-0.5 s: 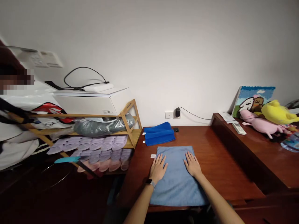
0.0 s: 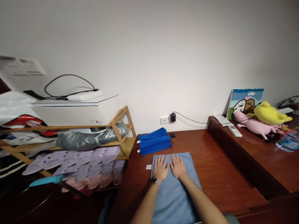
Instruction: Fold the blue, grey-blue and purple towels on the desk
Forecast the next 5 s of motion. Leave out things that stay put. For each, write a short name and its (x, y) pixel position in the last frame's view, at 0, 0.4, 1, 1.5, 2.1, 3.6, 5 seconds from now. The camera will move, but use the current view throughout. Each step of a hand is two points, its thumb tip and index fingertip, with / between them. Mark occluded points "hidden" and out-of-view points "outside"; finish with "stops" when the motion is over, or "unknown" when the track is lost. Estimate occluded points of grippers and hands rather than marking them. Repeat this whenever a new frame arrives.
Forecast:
left hand: (168, 163)/(168, 155) (166, 162)/(166, 154) (169, 163)/(170, 156) (173, 162)/(172, 154) (172, 163)/(172, 155) (165, 194)/(164, 180) (169, 191)/(168, 178)
right hand: (170, 162)/(170, 154) (180, 160)/(181, 153) (176, 161)/(177, 154) (179, 160)/(180, 152) (174, 162)/(173, 155) (182, 188)/(182, 176) (180, 186)/(182, 173)

